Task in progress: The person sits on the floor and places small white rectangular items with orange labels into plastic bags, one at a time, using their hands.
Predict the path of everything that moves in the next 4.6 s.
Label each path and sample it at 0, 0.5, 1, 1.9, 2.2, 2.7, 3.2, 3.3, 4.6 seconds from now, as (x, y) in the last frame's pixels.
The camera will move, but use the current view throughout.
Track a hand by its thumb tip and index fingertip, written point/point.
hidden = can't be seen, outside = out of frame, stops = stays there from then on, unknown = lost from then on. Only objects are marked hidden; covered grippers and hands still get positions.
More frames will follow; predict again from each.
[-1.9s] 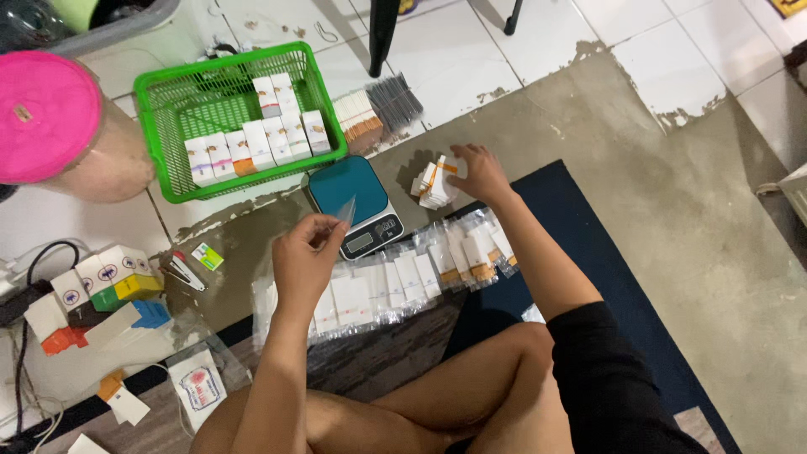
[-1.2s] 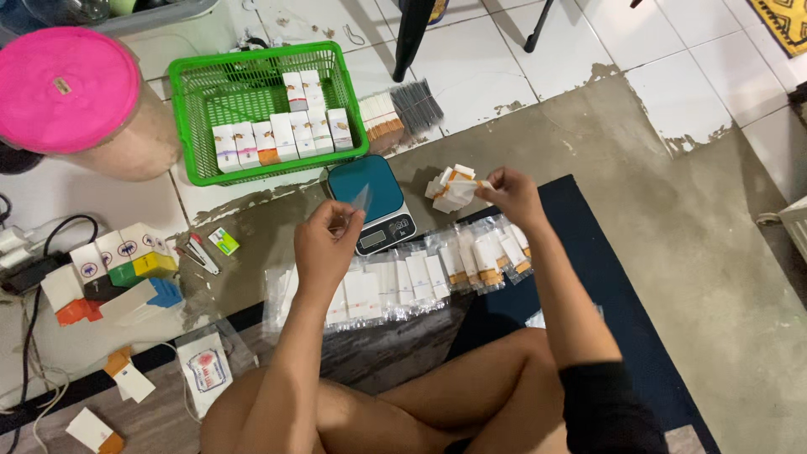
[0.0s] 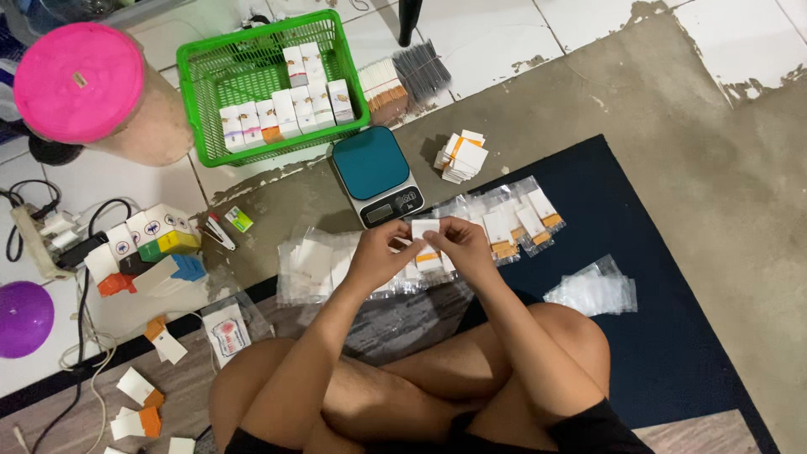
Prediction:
white card bundle with orange band: (426, 242) (414, 233) (417, 232) (547, 334) (596, 371) (603, 374) (589, 364) (572, 357) outside
clear plastic bag: hidden hidden hidden hidden hidden (408, 343) (408, 343) (408, 343) (460, 419)
left hand: (421, 246)/(417, 240) (410, 245)/(408, 236) (404, 241)/(405, 229) (530, 330)/(529, 325) (572, 370)/(574, 361) (583, 369)/(586, 363) (578, 362)/(574, 355) (559, 353)/(555, 345) (456, 450)/(465, 439)
right hand: (425, 236)/(433, 240) (427, 234)/(431, 224) (428, 236)/(429, 226) (556, 341)/(557, 333) (608, 382)/(611, 374) (614, 386)/(617, 379) (603, 377)/(604, 369) (588, 367)/(590, 359) outside/(461, 453)

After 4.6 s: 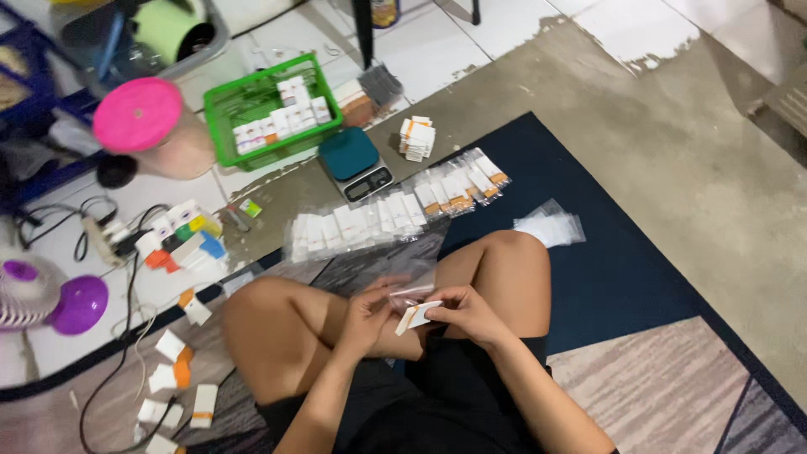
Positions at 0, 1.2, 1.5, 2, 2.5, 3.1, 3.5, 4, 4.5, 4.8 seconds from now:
white card bundle with orange band: (417, 315) (442, 404) (425, 376) (410, 349) (396, 313) (389, 261) (396, 282) stops
clear plastic bag: (411, 280) (426, 345) (398, 334) (379, 306) (370, 291) (351, 291) (368, 301) (373, 300) (386, 284) (385, 284)
left hand: (407, 296)/(413, 286) (412, 341)/(425, 336) (377, 308)/(398, 307) (361, 286)/(371, 280) (355, 277)/(362, 273) (362, 269)/(359, 260) (374, 292)/(383, 285) (382, 296)/(384, 284) stops
right hand: (417, 316)/(416, 308) (456, 403)/(453, 398) (438, 373)/(431, 368) (420, 344)/(416, 339) (406, 307)/(402, 305) (404, 260)/(395, 255) (405, 274)/(398, 274) (400, 277)/(394, 277) (402, 266)/(399, 257) (400, 266)/(397, 262)

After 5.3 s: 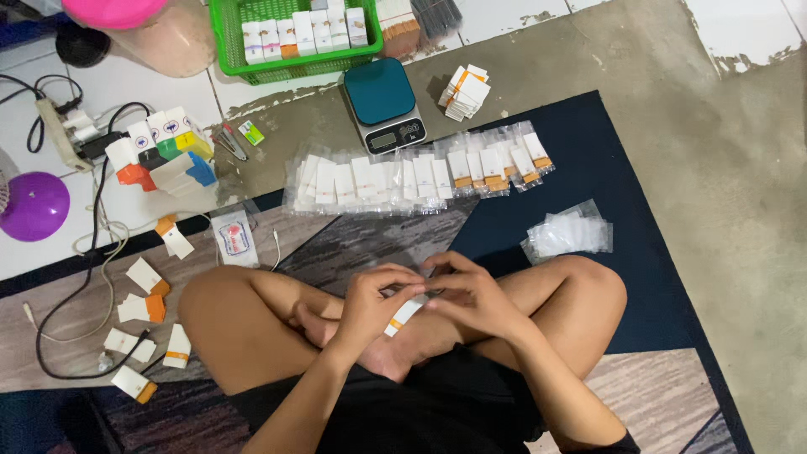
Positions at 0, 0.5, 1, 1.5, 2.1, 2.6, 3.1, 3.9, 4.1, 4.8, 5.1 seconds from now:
white card bundle with orange band: (405, 314) (434, 289) (421, 265) (431, 274) (562, 140) (516, 154) (515, 151) (525, 135) (552, 150) (541, 153) (541, 153)
clear plastic bag: (411, 285) (437, 270) (418, 253) (429, 262) (559, 133) (514, 149) (514, 147) (523, 132) (550, 145) (540, 150) (540, 150)
bagged white and orange cards: (536, 150) (536, 150) (536, 150) (536, 150) (536, 150) (536, 150) (536, 150) (536, 150) (536, 150) (508, 147) (505, 148)
left hand: (425, 288)/(426, 279) (424, 285)/(424, 276) (410, 269)/(408, 264) (416, 283)/(416, 272) (459, 319)/(450, 287) (460, 316)/(451, 285) (460, 318)/(450, 288) stops
right hand: (425, 301)/(420, 294) (451, 268)/(460, 234) (425, 262)/(426, 256) (432, 277)/(431, 270) (566, 143)/(562, 146) (521, 156)/(518, 161) (519, 155)/(517, 160) (525, 141)/(523, 141) (554, 152)/(562, 150) (488, 150)/(510, 137) (499, 158)/(507, 134)

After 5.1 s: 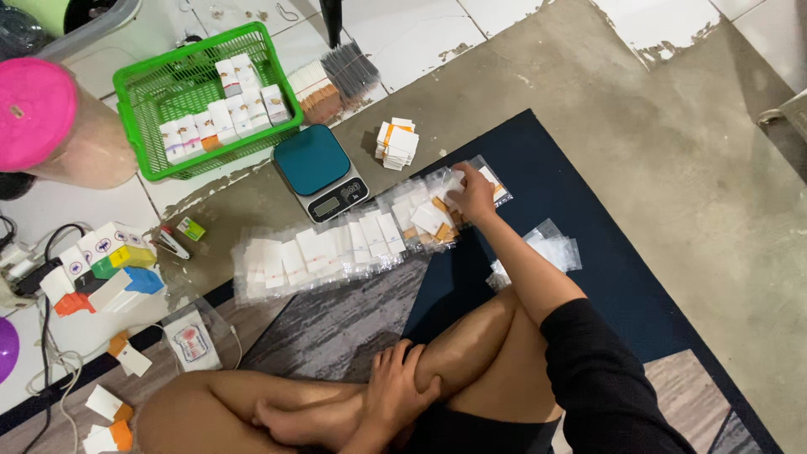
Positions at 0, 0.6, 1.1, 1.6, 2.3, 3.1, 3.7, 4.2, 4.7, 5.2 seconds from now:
white card bundle with orange band: (489, 182) (489, 182) (489, 182) (489, 182) (482, 181) (483, 177) (467, 187) (466, 187) (463, 186) (470, 187)
clear plastic bag: (488, 179) (488, 179) (488, 179) (488, 179) (481, 178) (480, 174) (465, 184) (465, 184) (462, 182) (469, 184)
bagged white and orange cards: (453, 185) (471, 189) (471, 189) (471, 189) (471, 189) hidden hidden hidden hidden hidden
left hand: (437, 380)/(422, 347) (437, 379)/(423, 346) (438, 380)/(424, 346) (417, 235)/(398, 180) (434, 243)/(419, 184) (434, 332)/(427, 309) (432, 348)/(429, 324) stops
right hand: (451, 194)/(453, 169) (409, 214)/(406, 183) (427, 232)/(433, 202) (432, 228)/(437, 199) (494, 177)/(496, 165) (456, 200)/(462, 198) (469, 197)/(481, 186) (469, 195)/(480, 185) (456, 200)/(468, 196) (438, 210)/(444, 208)

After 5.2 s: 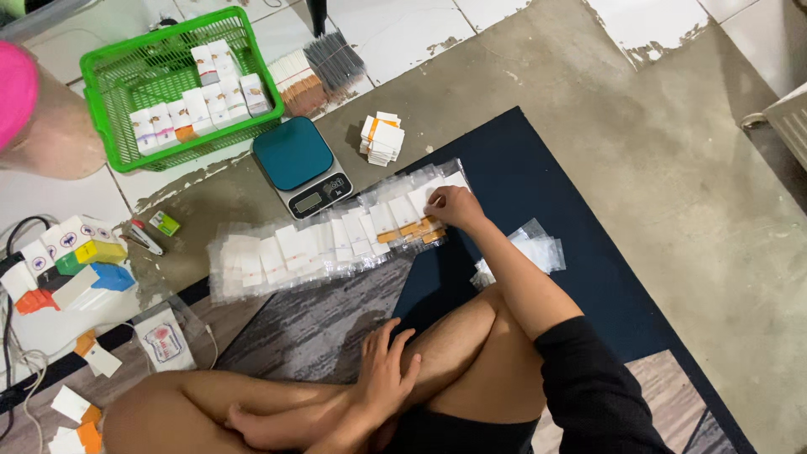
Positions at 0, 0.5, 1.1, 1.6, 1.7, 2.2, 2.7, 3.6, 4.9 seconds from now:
clear plastic bag: hidden hidden (540, 251) (559, 252) (562, 241) (356, 346) (333, 317) (295, 268) (258, 298)
white card bundle with orange band: hidden hidden hidden hidden hidden hidden (313, 157) (360, 128) (308, 323)
left hand: (416, 354)/(413, 331) (416, 352)/(414, 330) (417, 356)/(416, 336) (415, 360)/(414, 340) (414, 360)/(413, 340) (356, 342)/(351, 336) (318, 290)/(319, 284) (298, 263)/(304, 262) (259, 288)/(264, 287)
right hand: (425, 210)/(431, 208) (492, 166)/(492, 161) (550, 264)/(555, 267) (582, 261)/(580, 260) (581, 256)/(580, 258) (363, 338)/(371, 340) (340, 292)/(341, 287) (384, 133)/(390, 114) (347, 307)/(349, 296)

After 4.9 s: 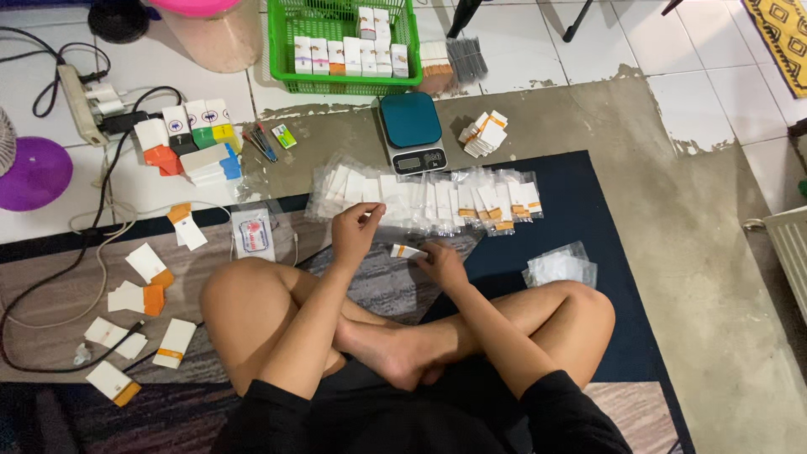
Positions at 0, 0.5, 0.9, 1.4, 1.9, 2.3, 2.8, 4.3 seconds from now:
clear plastic bag: (376, 217) (399, 219) (412, 224) (415, 228) (414, 236) (424, 228) (433, 230) (439, 243)
white card bundle with orange band: (407, 252) (457, 200) (454, 213) (455, 219) (444, 228) (467, 216) (474, 232) (441, 235)
left hand: (382, 208)/(383, 210) (398, 212)/(400, 210) (408, 218)/(411, 213) (409, 222)/(413, 216) (415, 226)/(419, 223) (413, 224)/(416, 222) (422, 228)/(423, 224) (431, 241)/(430, 236)
right hand: (417, 260)/(420, 252) (464, 208)/(469, 204) (462, 218)/(461, 212) (467, 226)/(466, 220) (459, 232)/(454, 228) (477, 223)/(476, 216) (484, 238)/(485, 233) (457, 228)/(458, 213)

